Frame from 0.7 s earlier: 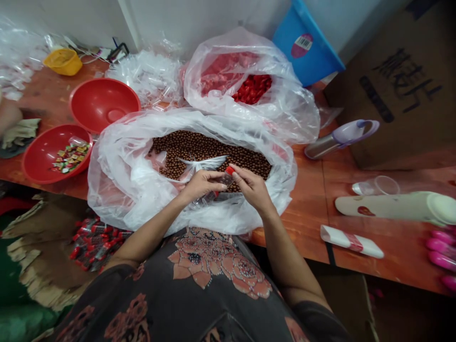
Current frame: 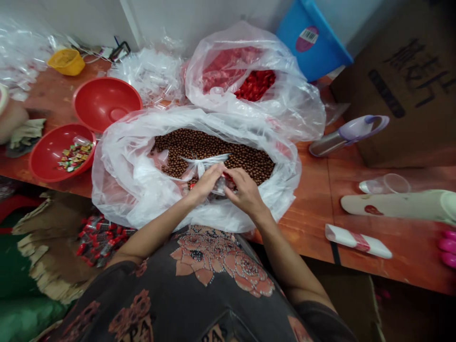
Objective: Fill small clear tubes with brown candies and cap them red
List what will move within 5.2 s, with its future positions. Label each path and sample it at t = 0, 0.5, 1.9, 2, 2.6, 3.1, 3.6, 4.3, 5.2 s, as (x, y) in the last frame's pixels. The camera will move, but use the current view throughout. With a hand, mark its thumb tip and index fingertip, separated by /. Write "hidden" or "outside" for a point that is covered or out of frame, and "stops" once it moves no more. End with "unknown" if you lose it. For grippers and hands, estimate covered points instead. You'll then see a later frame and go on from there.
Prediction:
small clear tube: (222, 183) (221, 179) (210, 171) (211, 171) (219, 182) (216, 182) (216, 183) (215, 188) (208, 198)
red cap: (224, 174) (221, 168) (213, 163) (214, 161) (221, 172) (220, 175) (219, 174) (217, 179) (208, 190)
left hand: (222, 161)/(227, 171) (212, 157)/(226, 163) (209, 155)/(224, 154) (211, 155)/(226, 155) (219, 158)/(233, 178) (221, 162)/(226, 178) (214, 155)/(236, 172) (221, 168)/(227, 176) (209, 204)/(197, 182)
right hand: (225, 185)/(220, 167) (217, 187)/(222, 165) (240, 171)/(236, 168) (243, 166)/(240, 161) (224, 168)/(216, 170) (225, 181)/(220, 165) (232, 173)/(231, 157) (208, 197)/(211, 172) (209, 206)/(209, 184)

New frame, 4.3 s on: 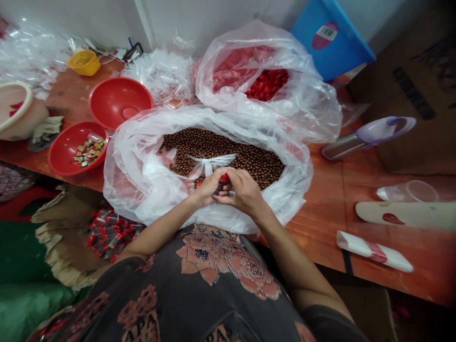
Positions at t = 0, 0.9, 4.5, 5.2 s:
small clear tube: (222, 187) (214, 197) hidden hidden
red cap: (224, 178) (215, 189) hidden hidden
handful of red caps: hidden hidden (257, 162) (241, 163)
left hand: (229, 168)/(235, 175) (216, 203)/(204, 180) unknown
right hand: (215, 196)/(220, 170) (215, 205)/(216, 184) (258, 172)/(253, 146) (196, 95)/(193, 97)

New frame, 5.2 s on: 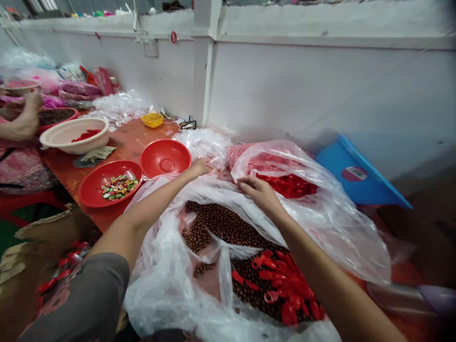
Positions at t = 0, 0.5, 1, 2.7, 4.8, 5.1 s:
handful of empty clear tubes: hidden (212, 173) (214, 172) (229, 225) (245, 240) (245, 240)
plastic bag of brown candies: (224, 261) (224, 261) (224, 261) (224, 261) (231, 240) (239, 247)
left hand: (212, 173)/(212, 165) (205, 185)/(206, 163) (211, 175)/(216, 163) (237, 217)/(235, 205) unknown
right hand: (239, 184)/(234, 182) (218, 184)/(224, 167) (216, 180)/(216, 162) (243, 231)/(240, 225) outside/(210, 333) outside

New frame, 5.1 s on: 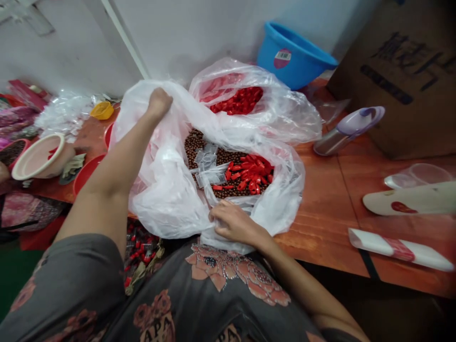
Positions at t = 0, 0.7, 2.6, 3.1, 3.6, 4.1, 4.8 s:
plastic bag of brown candies: (207, 169) (210, 180) (192, 175) stops
small clear tube: hidden hidden hidden (188, 177) (195, 166) stops
right hand: (217, 227)/(210, 224) (217, 211)/(209, 195) (225, 163)/(223, 155) (221, 178)/(222, 171) (223, 178)/(224, 168) (223, 173)/(226, 166) (224, 168)/(222, 159)

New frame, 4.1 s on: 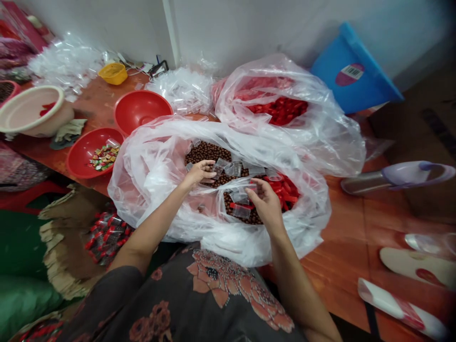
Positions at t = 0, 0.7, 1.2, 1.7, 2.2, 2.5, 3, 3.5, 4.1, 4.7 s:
small clear tube: (213, 169) (219, 175) (223, 192) (232, 199) (234, 202) (230, 206) (232, 206) (227, 210) (228, 209) (228, 221)
red cap: hidden hidden (254, 189) (253, 192) (244, 192) (233, 199) (235, 197) (227, 202) (228, 198) (226, 207)
left hand: (217, 174)/(215, 163) (218, 186)/(218, 169) (226, 197)/(229, 186) (233, 206)/(237, 197) (236, 211)/(240, 202) (237, 216)/(241, 210) (236, 216)/(240, 210) (232, 217)/(237, 212) (234, 211)/(235, 204) (222, 190)/(241, 207)
right hand: (247, 188)/(250, 179) (247, 180)/(247, 170) (252, 194)/(251, 189) (254, 196)/(256, 184) (245, 201)/(245, 186) (240, 211)/(236, 191) (241, 211)/(238, 196) (238, 217)/(232, 202) (224, 222)/(235, 194) (227, 225)/(229, 205)

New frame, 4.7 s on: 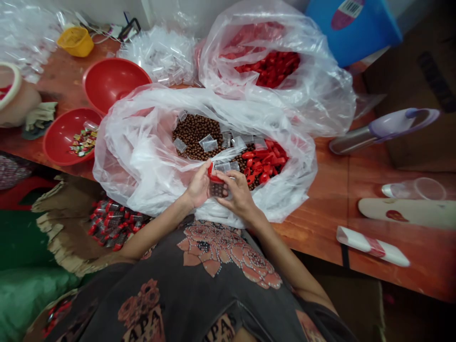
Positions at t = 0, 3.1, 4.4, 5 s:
small clear tube: (219, 189) (196, 184) (217, 186) (212, 185)
red cap: (216, 177) (195, 172) (218, 177) (209, 177)
left hand: (210, 160)/(231, 175) (200, 164)/(208, 145) (216, 170)/(220, 168) (207, 157)/(211, 146)
right hand: (219, 194)/(218, 173) (216, 227)/(219, 184) (209, 192)/(216, 174) (244, 170)/(240, 167)

